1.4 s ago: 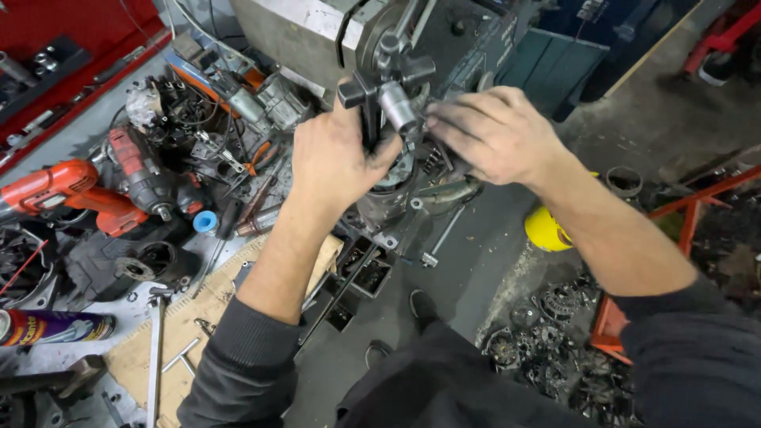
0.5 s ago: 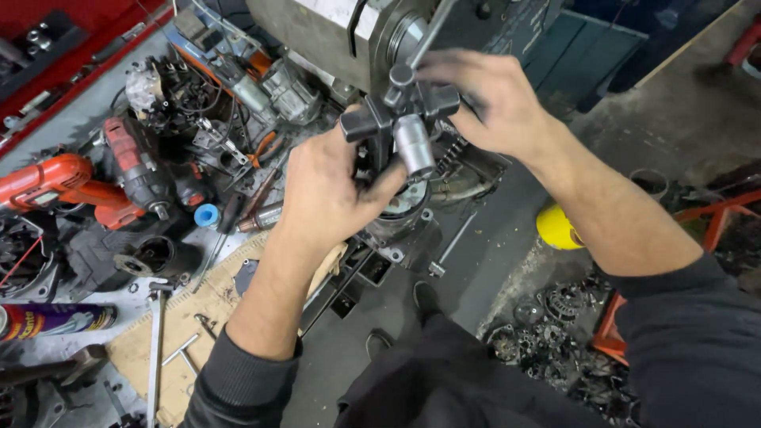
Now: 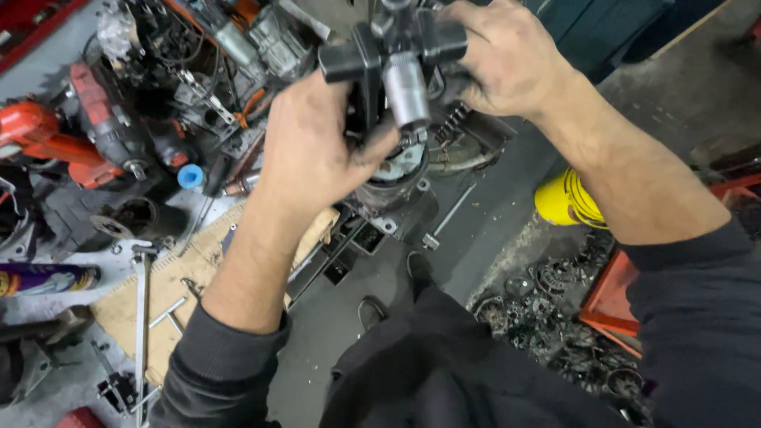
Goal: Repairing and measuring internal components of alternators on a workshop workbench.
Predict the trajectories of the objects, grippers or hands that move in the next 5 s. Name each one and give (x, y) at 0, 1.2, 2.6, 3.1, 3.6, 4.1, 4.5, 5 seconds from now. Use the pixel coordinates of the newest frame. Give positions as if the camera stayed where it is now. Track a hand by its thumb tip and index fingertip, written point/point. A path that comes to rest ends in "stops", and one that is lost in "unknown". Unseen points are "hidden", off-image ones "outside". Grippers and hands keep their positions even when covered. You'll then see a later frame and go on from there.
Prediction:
metal bearing puller with T-handle and socket: (398, 69) (409, 71) (401, 38) (389, 38) (382, 46) (379, 20) (387, 8) (381, 22)
left hand: (385, 125)/(372, 68) (379, 111)/(368, 64) (376, 110)/(373, 38) (371, 104)/(364, 55) (369, 107)/(362, 48) (370, 99)/(357, 35) (369, 90)/(351, 17) (371, 91)/(364, 58)
right hand: (448, 78)/(431, 39) (450, 66)/(463, 114) outside/(438, 31) (437, 29)/outside (431, 38)/(424, 12) (432, 69)/(457, 101) (435, 55)/(454, 94) (450, 168)/(443, 75)

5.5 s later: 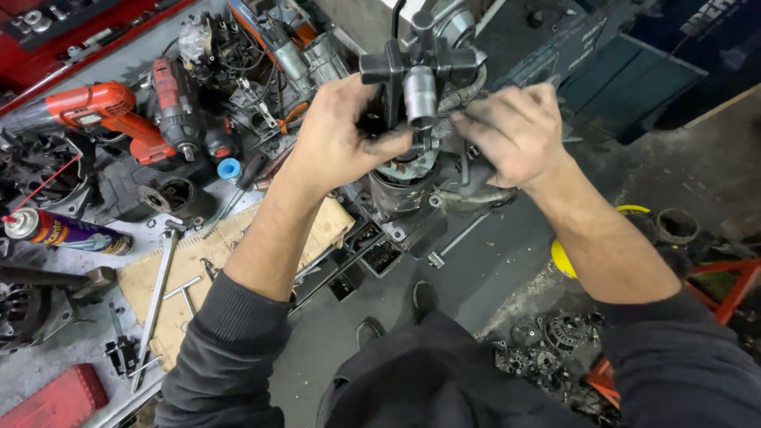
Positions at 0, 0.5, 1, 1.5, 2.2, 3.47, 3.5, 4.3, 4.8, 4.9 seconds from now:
metal bearing puller with T-handle and socket: (419, 81) (417, 75) (420, 85) (422, 81) (437, 69) (439, 70) (439, 69) (443, 65) (434, 80) (437, 81)
left hand: (401, 133)/(398, 98) (418, 122)/(389, 109) (415, 127)/(390, 102) (425, 123)/(391, 111) (432, 130)/(401, 111) (440, 117)/(397, 102) (440, 117)/(397, 101) (438, 118)/(397, 96) (429, 129)/(392, 103) (427, 129)/(390, 103)
right hand: (447, 157)/(453, 114) (455, 18)/(464, 66) (451, 95)/(446, 55) (459, 114)/(454, 129) (491, 134)/(491, 123) (464, 139)/(463, 122) (462, 139)/(464, 123) (466, 135)/(479, 168) (487, 201)/(462, 145) (489, 196)/(464, 141)

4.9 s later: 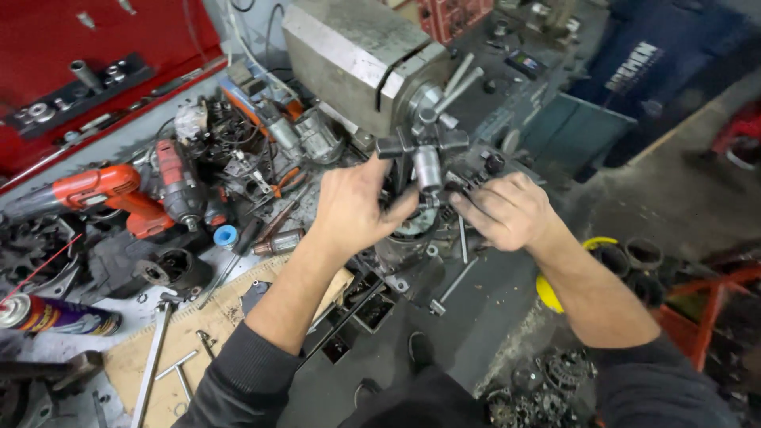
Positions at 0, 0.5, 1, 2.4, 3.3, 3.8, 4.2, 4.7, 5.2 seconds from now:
left hand: (420, 197)/(387, 178) (418, 197)/(387, 183) (416, 196)/(384, 191) (418, 198)/(380, 187) (414, 191)/(384, 183) (422, 173)/(391, 171) (429, 176)/(396, 173) (434, 202)/(406, 171) (430, 192)/(392, 188)
right hand: (478, 248)/(450, 202) (472, 239)/(453, 210) (440, 210)/(440, 211) (473, 182)/(477, 175) (440, 170)/(431, 149) (468, 161)/(444, 161) (475, 160)/(451, 169) (438, 148)/(437, 144) (448, 168)/(424, 169)

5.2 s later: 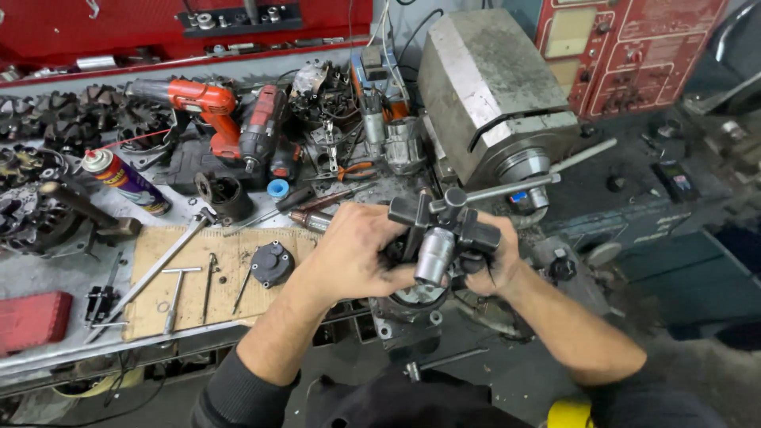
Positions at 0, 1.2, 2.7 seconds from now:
metal bearing puller with T-handle and socket: (440, 235) (474, 215) (449, 220)
left hand: (432, 278)/(398, 252) (439, 277)/(406, 228) (432, 268)/(395, 238)
right hand: (470, 263)/(453, 247) (486, 254)/(492, 252) (519, 193)/(492, 257)

